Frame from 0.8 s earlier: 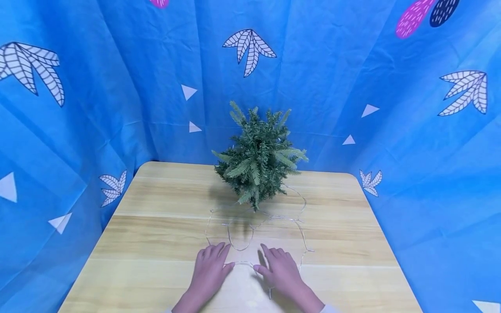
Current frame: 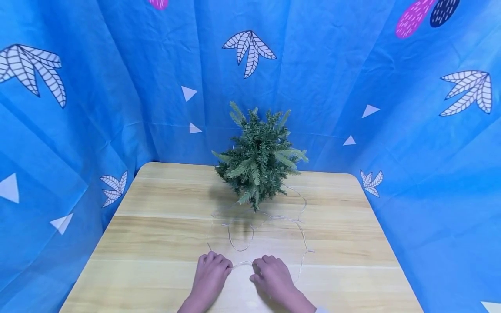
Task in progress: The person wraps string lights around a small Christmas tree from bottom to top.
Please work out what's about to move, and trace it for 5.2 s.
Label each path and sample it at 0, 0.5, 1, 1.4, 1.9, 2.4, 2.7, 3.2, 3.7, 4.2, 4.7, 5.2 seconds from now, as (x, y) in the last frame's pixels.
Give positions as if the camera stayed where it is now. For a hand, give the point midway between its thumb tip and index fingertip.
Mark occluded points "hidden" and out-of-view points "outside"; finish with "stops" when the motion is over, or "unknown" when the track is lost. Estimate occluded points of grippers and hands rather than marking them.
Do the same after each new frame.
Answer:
white wire string lights: (244, 263) (244, 255) (242, 263) (244, 261) (245, 254) (248, 247) (249, 238) (252, 228) (250, 220) (245, 210) (242, 211) (240, 210)
left hand: (228, 271) (233, 269) (235, 267) (235, 266) (232, 261) (224, 252) (218, 245) (212, 233) (204, 217) (199, 194) (199, 188) (198, 186)
right hand: (250, 274) (245, 256) (245, 263) (250, 257) (258, 247) (269, 236) (275, 227) (281, 221) (280, 218) (277, 212) (273, 217) (272, 216)

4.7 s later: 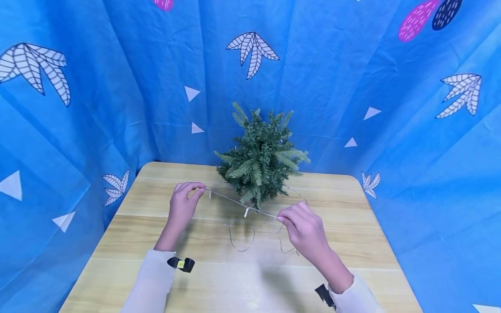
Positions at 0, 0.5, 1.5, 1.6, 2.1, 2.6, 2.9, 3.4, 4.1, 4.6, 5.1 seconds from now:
white wire string lights: (250, 209) (250, 206) (280, 188) (282, 189) (287, 190) (294, 190) (305, 192) (312, 209) (323, 191) (325, 189) (327, 187)
left hand: (201, 188) (200, 186) (227, 179) (228, 180) (226, 182) (241, 187) (296, 194) (321, 186) (321, 188) (318, 187) (314, 186)
right hand: (276, 217) (275, 216) (314, 193) (317, 193) (329, 190) (331, 187) (329, 188) (330, 190) (326, 191) (337, 195) (347, 191)

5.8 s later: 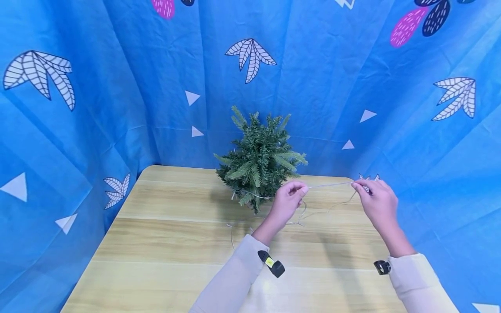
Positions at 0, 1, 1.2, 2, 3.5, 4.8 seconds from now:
white wire string lights: (326, 185) (332, 180) (334, 177) (334, 166) (348, 175) (348, 154)
left hand: (306, 189) (302, 194) (300, 194) (306, 179) (348, 140) (335, 113)
right hand: (353, 184) (381, 151) (385, 145) (377, 132) (349, 137) (345, 161)

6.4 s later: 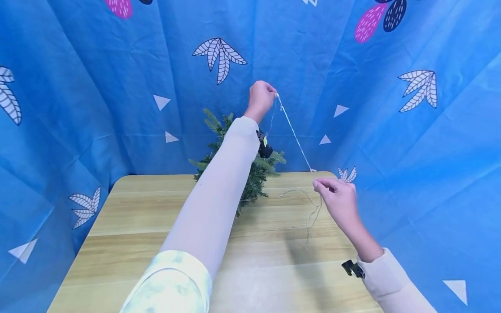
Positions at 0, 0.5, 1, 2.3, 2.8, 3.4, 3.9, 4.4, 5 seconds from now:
white wire string lights: (301, 150) (294, 150) (286, 149) (286, 157) (291, 158) (296, 165) (295, 162) (295, 155) (293, 139)
left hand: (274, 92) (261, 96) (252, 100) (251, 101) (283, 135) (291, 164) (289, 156) (287, 126) (280, 94)
right hand: (313, 181) (308, 180) (305, 176) (305, 175) (303, 171) (298, 170) (296, 172) (292, 177) (294, 180)

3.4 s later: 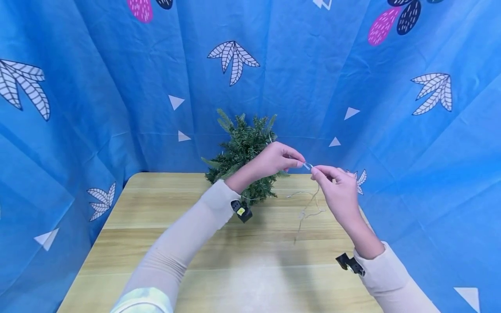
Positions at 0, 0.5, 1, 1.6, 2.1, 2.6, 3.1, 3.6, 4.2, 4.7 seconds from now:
white wire string lights: (308, 165) (307, 162) (307, 155) (305, 139) (299, 133) (288, 131) (282, 129) (264, 123) (248, 128) (239, 143)
left hand: (302, 164) (300, 157) (299, 127) (293, 95) (283, 74) (265, 69) (252, 61) (229, 62) (204, 70) (183, 88)
right hand: (309, 170) (307, 171) (303, 176) (305, 179) (302, 182) (299, 184) (301, 185) (298, 187) (289, 191) (288, 194)

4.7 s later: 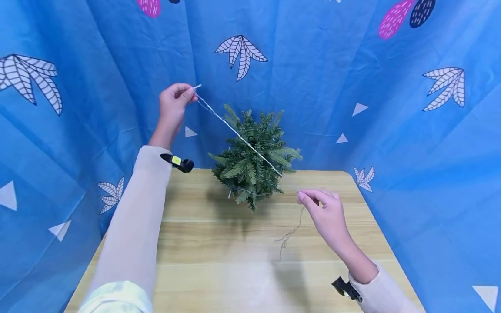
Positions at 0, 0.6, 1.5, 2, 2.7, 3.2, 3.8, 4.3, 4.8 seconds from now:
white wire string lights: (247, 143) (245, 160) (256, 180) (262, 200) (269, 193) (272, 192) (248, 191) (330, 173) (334, 160)
left hand: (189, 87) (177, 123) (193, 171) (213, 178) (226, 180) (238, 190) (325, 174) (323, 172) (325, 145)
right hand: (296, 195) (310, 198) (329, 199) (331, 200) (351, 187) (352, 185) (340, 181) (333, 182) (333, 185)

